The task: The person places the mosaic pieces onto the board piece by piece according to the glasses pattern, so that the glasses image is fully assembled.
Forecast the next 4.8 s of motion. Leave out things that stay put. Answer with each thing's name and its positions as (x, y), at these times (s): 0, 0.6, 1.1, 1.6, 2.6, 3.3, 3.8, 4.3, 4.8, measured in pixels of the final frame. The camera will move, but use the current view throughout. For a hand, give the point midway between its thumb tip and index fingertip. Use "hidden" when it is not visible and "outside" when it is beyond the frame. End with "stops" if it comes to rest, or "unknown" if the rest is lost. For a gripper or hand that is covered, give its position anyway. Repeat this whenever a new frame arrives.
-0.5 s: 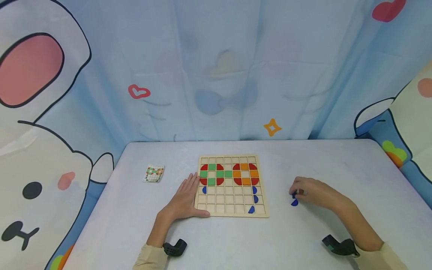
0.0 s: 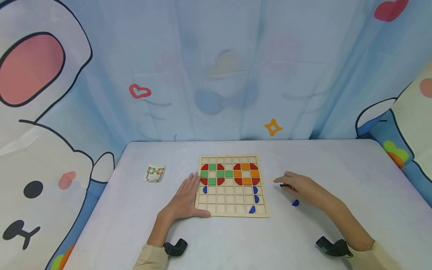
blue semicircle mosaic piece: (282, 185) hidden hidden hidden (205, 198) stops
right hand: (289, 187) (233, 194) (226, 197) (223, 199) (217, 199) (218, 193) (250, 195) (291, 197) (301, 203)

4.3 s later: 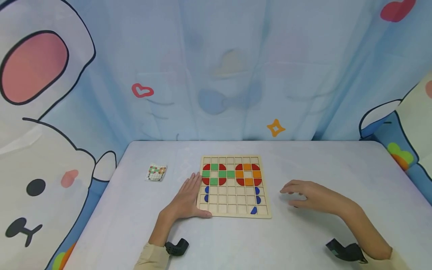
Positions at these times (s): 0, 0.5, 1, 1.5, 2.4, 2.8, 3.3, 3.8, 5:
blue semicircle mosaic piece: (298, 204) (298, 204) (292, 182) (292, 180) (239, 194) (219, 206) (215, 207) (212, 209) (210, 209)
right hand: (293, 199) (303, 205) (301, 185) (298, 180) (249, 195) (228, 208) (225, 208) stops

